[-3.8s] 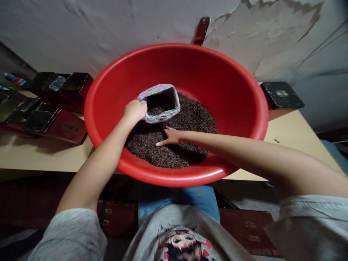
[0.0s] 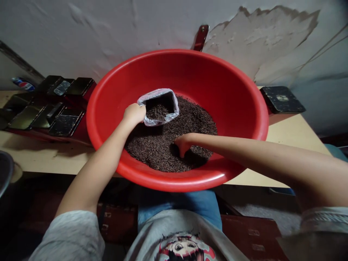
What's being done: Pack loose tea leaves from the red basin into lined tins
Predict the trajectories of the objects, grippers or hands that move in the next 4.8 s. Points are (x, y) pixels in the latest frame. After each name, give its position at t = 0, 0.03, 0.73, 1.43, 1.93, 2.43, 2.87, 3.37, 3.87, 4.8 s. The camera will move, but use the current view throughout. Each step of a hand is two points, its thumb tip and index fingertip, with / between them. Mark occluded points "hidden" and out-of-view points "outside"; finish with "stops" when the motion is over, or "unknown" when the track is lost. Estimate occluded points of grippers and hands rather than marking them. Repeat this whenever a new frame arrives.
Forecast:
red tea tin with plastic liner: (159, 107) (159, 107) (156, 108) (158, 106) (159, 107) (156, 106) (153, 104) (166, 111) (173, 119) (181, 121)
left hand: (142, 106)/(144, 118) (142, 106)/(144, 118) (143, 106)/(143, 114) (142, 106)/(143, 117) (142, 107)/(143, 117) (143, 106)/(143, 114) (139, 105)/(142, 115) (148, 111)/(149, 113) (156, 118)/(156, 123) (166, 114)/(164, 124)

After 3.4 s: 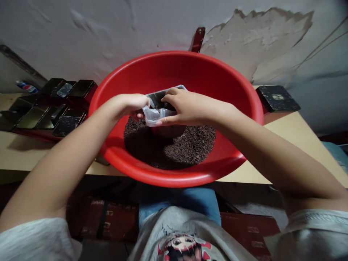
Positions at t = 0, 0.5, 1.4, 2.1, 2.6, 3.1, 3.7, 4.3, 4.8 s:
red tea tin with plastic liner: (164, 111) (171, 119) (179, 120) (178, 117) (169, 114) (154, 99) (158, 103) (158, 106) (161, 106)
left hand: (147, 111)/(148, 113) (155, 118)/(155, 123) (164, 114)/(163, 124) (161, 114)/(157, 125) (149, 116)/(150, 123) (138, 101)/(143, 111) (142, 105)/(144, 113) (148, 109)/(151, 121) (148, 108)/(150, 120)
right hand: (157, 125)/(161, 108) (172, 140)/(169, 121) (182, 122)/(180, 112) (192, 96)/(190, 103) (195, 112)/(193, 116) (156, 139)/(172, 131) (168, 157)/(172, 153) (164, 95)/(159, 96) (171, 129)/(173, 132)

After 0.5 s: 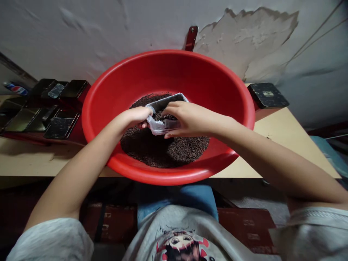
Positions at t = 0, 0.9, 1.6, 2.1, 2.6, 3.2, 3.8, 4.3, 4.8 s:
red tea tin with plastic liner: (165, 117) (173, 119) (173, 116) (163, 113) (148, 98) (153, 103) (153, 105) stops
left hand: (149, 117)/(150, 122) (159, 113)/(157, 123) (155, 113)/(152, 124) (144, 115)/(144, 122) (132, 101)/(138, 111) (137, 104)/(139, 113) (143, 108)/(146, 121) stops
right hand: (167, 138)/(164, 120) (176, 121)/(174, 111) (185, 95)/(184, 101) (189, 110)/(188, 114) (152, 139)/(168, 130) (164, 156)/(168, 152) (158, 94)/(153, 95) (167, 128)/(169, 131) (163, 157)/(166, 147)

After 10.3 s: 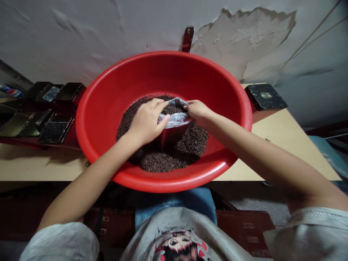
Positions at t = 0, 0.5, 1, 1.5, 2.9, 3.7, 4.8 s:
red tea tin with plastic liner: (173, 123) (175, 122) (172, 125) (170, 125) (174, 125) (175, 126) (178, 131)
left hand: (167, 117)/(166, 107) (175, 135)/(178, 123) (158, 108)/(156, 113) (170, 117)/(167, 116) (172, 123)/(177, 120) (172, 124)/(173, 126) (172, 122)/(174, 120)
right hand: (182, 109)/(176, 108) (183, 102)/(181, 100) (179, 112)/(172, 103) (172, 119)/(171, 118) (175, 116)/(178, 115) (175, 121)/(173, 121) (173, 122)/(173, 121)

